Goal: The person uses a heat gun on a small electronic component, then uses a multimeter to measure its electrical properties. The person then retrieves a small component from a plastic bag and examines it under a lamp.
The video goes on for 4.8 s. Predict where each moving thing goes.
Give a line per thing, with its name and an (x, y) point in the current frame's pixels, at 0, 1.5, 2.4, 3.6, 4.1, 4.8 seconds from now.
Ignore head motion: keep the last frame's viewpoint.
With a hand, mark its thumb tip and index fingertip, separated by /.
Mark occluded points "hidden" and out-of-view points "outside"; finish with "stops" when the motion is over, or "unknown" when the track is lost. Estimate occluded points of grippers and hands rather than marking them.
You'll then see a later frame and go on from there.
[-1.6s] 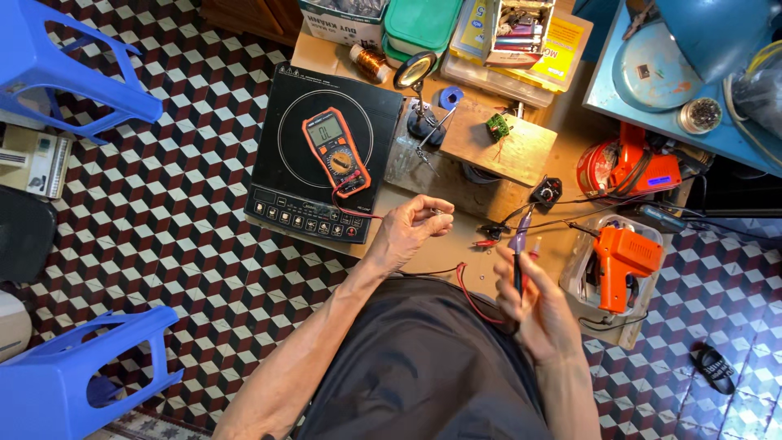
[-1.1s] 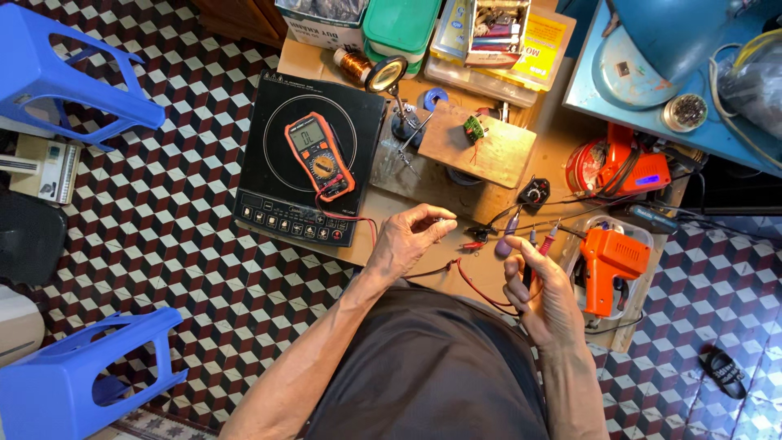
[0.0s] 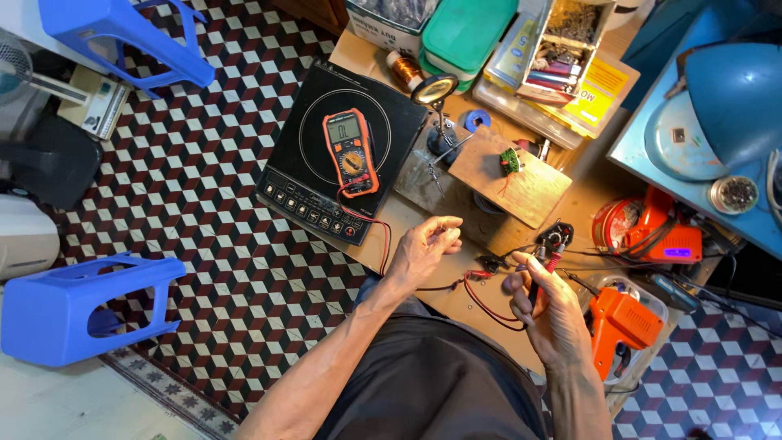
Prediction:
small metal potentiometer: (451, 226) (456, 219) (454, 220) (429, 212) (408, 209) (393, 189)
black multimeter probe: (535, 282) (472, 255) (472, 257) (438, 260) (414, 255) (407, 224)
red multimeter probe: (550, 266) (484, 237) (479, 234) (455, 227) (454, 227) (424, 231)
left hand: (456, 231)/(460, 222) (454, 224)/(460, 213) (450, 223)/(456, 213) (424, 216)/(430, 207) (406, 218)/(410, 206) (385, 196)/(394, 183)
right hand: (539, 262)/(516, 255) (472, 239)/(459, 230) (469, 238)/(457, 232) (438, 229)/(429, 230) (437, 227)/(432, 222) (403, 231)/(405, 225)

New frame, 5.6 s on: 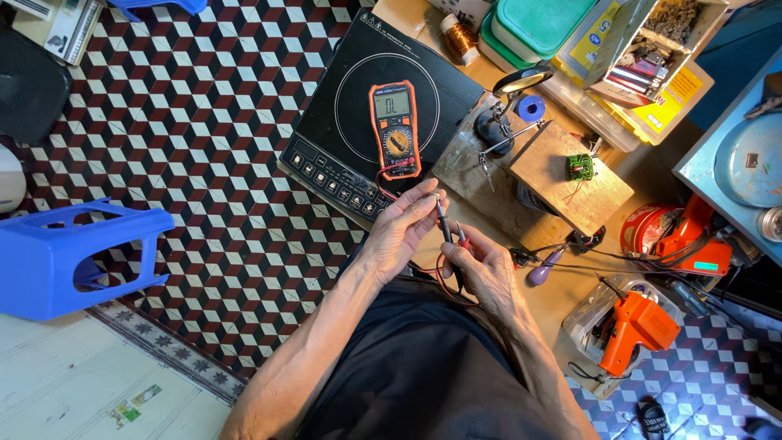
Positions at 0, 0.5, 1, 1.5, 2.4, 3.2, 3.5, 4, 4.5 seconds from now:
small metal potentiometer: (436, 196) (436, 197) (435, 197) (436, 202) (431, 207) (434, 209) stops
black multimeter probe: (447, 235) (448, 236) (448, 236) (448, 242) (436, 255) (438, 256) stops
red multimeter probe: (466, 244) (467, 244) (467, 245) (463, 247) (462, 224) stops
left hand: (426, 201)/(434, 185) (425, 202)/(434, 185) (425, 203)/(434, 184) (433, 212)/(438, 188) (425, 216)/(433, 195) (429, 218)/(437, 197) (429, 218)/(438, 199) stops
right hand: (448, 246)/(443, 223) (449, 245)/(444, 222) (449, 245)/(442, 224) (448, 247)/(434, 235) (452, 227)/(442, 210) stops

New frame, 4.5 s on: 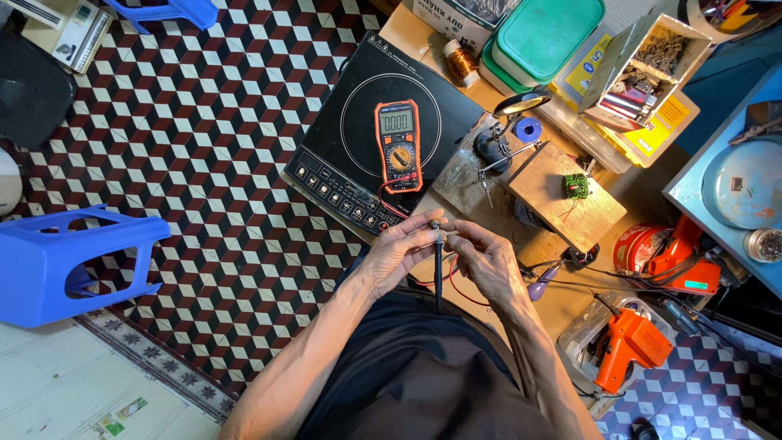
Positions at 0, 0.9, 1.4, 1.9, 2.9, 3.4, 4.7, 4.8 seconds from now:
left hand: (430, 231)/(440, 215) (432, 231)/(443, 215) (434, 233)/(444, 216) (430, 228)/(443, 215) (440, 238)/(439, 234) (441, 239)/(434, 235) (439, 238)/(439, 230) (439, 238)/(440, 230)

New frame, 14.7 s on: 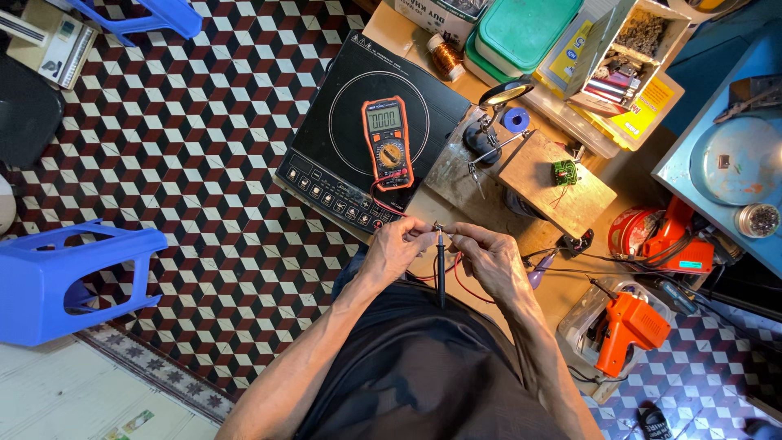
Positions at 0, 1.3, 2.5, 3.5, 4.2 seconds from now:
black multimeter probe: (441, 269) (441, 269) (442, 270) (456, 287) (460, 284)
red multimeter probe: (472, 241) (472, 241) (473, 243) (462, 261) hidden
red alligator clip with lead: hidden hidden hidden (509, 280) (493, 283)
left hand: (437, 237)/(432, 233) (438, 238)/(432, 232) (440, 238)/(436, 231) (438, 224)/(435, 224) (496, 275)/(501, 262)
right hand: (459, 238)/(448, 230) (459, 238)/(449, 230) (462, 238)/(451, 231) (446, 259)/(454, 262) (543, 292)/(534, 282)

